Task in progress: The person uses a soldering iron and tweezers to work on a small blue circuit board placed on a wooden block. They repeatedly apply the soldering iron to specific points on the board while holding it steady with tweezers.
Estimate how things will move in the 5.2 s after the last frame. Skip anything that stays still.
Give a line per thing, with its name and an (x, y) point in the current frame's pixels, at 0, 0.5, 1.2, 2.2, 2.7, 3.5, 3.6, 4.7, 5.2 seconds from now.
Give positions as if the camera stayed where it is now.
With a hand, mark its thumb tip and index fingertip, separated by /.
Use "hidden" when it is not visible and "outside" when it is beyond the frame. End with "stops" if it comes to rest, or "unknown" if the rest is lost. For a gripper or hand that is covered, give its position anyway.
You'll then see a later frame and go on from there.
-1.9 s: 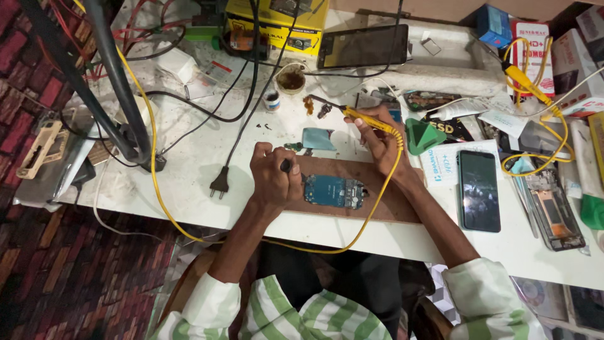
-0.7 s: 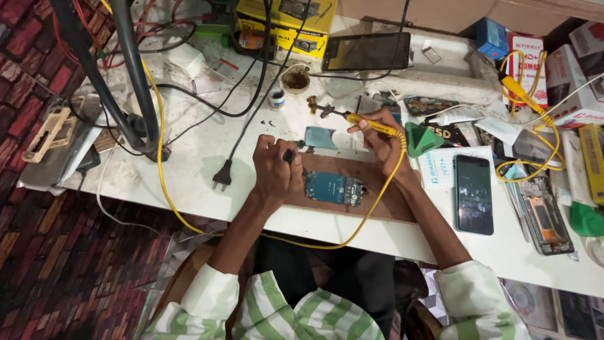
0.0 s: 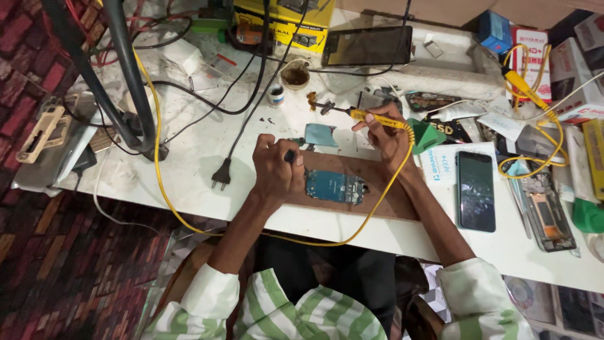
yellow soldering iron: (368, 116) (447, 202) (435, 228) (425, 214) (405, 162) (429, 194) (425, 191) (423, 177) (425, 182)
black and yellow precision screwdriver: (291, 158) (293, 160) (289, 157) (289, 155) (290, 153) (290, 153) (290, 152) (287, 152) (290, 170)
right hand: (371, 116)/(371, 117) (478, 210)/(452, 209) (465, 232)/(449, 236) (447, 209)/(438, 217) (401, 155)/(408, 154) (442, 184)/(439, 189) (437, 181)/(436, 184) (420, 174)/(428, 174) (429, 181)/(429, 174)

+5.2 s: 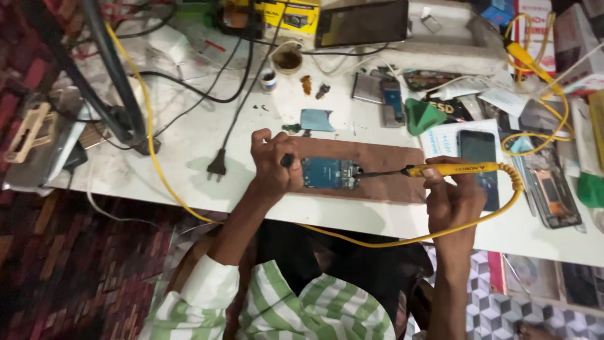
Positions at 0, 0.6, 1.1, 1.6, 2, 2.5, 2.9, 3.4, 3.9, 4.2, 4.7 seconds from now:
yellow soldering iron: (427, 170) (420, 169) (417, 167) (411, 162) (448, 168) (371, 102) (362, 107) stops
black and yellow precision screwdriver: (288, 161) (289, 161) (289, 156) (289, 151) (291, 152) (290, 147) (293, 147) (290, 144) (291, 145) stops
left hand: (295, 152)/(293, 151) (296, 153)/(294, 152) (299, 149)/(294, 149) (298, 147)/(294, 146) (298, 145)/(294, 145) (299, 144)/(295, 143) (300, 140)/(297, 142) (297, 139)/(294, 142) (298, 140)/(295, 141) stops
right hand: (431, 169)/(431, 162) (418, 164)/(425, 163) (415, 163)/(423, 167) (411, 154)/(421, 161) (466, 171)/(460, 167) (371, 110)/(372, 97) (360, 115)/(356, 102) (366, 113)/(362, 101) (363, 113)/(359, 104) (362, 110)/(360, 100) (362, 111)/(360, 99)

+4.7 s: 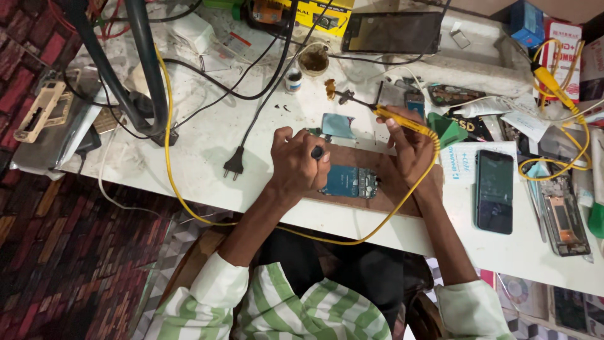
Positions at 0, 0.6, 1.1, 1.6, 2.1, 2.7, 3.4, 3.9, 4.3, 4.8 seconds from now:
yellow soldering iron: (393, 116) (391, 118) (400, 116) (468, 220) (446, 242) (441, 239) (414, 256) (444, 212) (450, 207) (447, 232)
right hand: (390, 121)/(388, 108) (390, 122)/(388, 112) (400, 122)/(399, 111) (496, 230)/(472, 222) (471, 245)/(457, 246) (465, 243)/(453, 245) (411, 258)/(424, 261) (443, 202)/(454, 215) (461, 200)/(463, 204) (460, 222)/(454, 235)

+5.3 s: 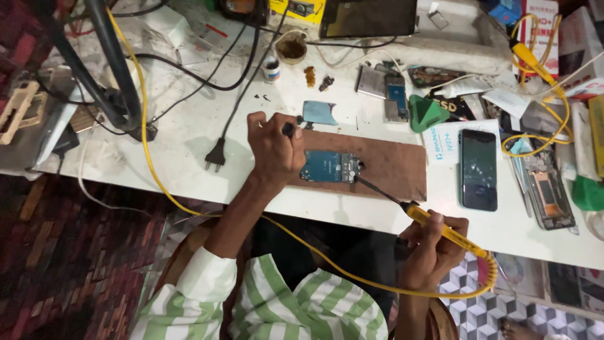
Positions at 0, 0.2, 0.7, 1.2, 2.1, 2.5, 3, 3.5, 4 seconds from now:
yellow soldering iron: (424, 217) (452, 224) (420, 124) (371, 89) (364, 92) (364, 92) (376, 88) (490, 212) (436, 205)
right hand: (440, 215)/(433, 222) (471, 224)/(458, 224) (441, 128)/(439, 127) (372, 94)/(371, 88) (362, 97)/(359, 89) (364, 94)/(362, 88) (380, 93)/(375, 87) (533, 223)/(501, 215) (465, 208)/(452, 207)

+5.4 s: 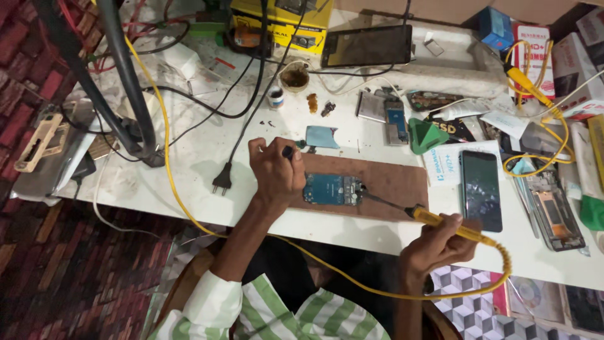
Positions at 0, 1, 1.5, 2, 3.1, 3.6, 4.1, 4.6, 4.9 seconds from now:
yellow soldering iron: (432, 219) (427, 179) (430, 197) (432, 203) (372, 102) (371, 100) (367, 100) stops
right hand: (460, 215)/(444, 223) (430, 175)/(434, 177) (435, 190)/(440, 195) (437, 190)/(441, 201) (375, 105)/(375, 100) (374, 99)/(373, 99) (371, 96)/(368, 101) (375, 94)/(370, 100) (370, 92)/(366, 99)

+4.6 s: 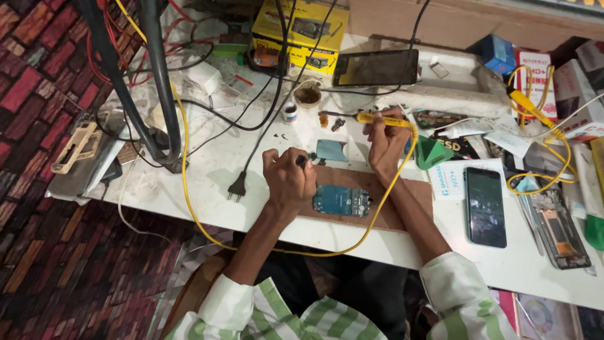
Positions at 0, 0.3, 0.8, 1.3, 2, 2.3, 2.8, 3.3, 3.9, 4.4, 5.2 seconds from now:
yellow soldering iron: (372, 119) (369, 119) (376, 123) (413, 154) (444, 252) (433, 251) (429, 247) (433, 235) (434, 244) (433, 243) (422, 248)
black and yellow precision screwdriver: (302, 162) (303, 166) (303, 167) (303, 172) (301, 164) (300, 164) (297, 162) (299, 170) (309, 204) (312, 209) (312, 209)
left hand: (307, 161)/(305, 163) (309, 162)/(306, 165) (307, 162)/(306, 164) (308, 165)/(306, 166) (303, 160)/(300, 164) (304, 163)/(300, 168) (305, 162)/(300, 166) (308, 165)/(299, 168) (293, 224)/(304, 218) (289, 222)/(307, 202) (373, 242)/(359, 201)
right hand: (379, 115)/(374, 120) (374, 113)/(371, 119) (385, 116)/(381, 124) (434, 152)/(428, 155) (473, 257)/(458, 256) (460, 252)/(448, 254) (453, 246)/(442, 253) (455, 231)/(442, 242) (453, 239)/(442, 250) (447, 238)/(439, 250) (434, 239)/(430, 254)

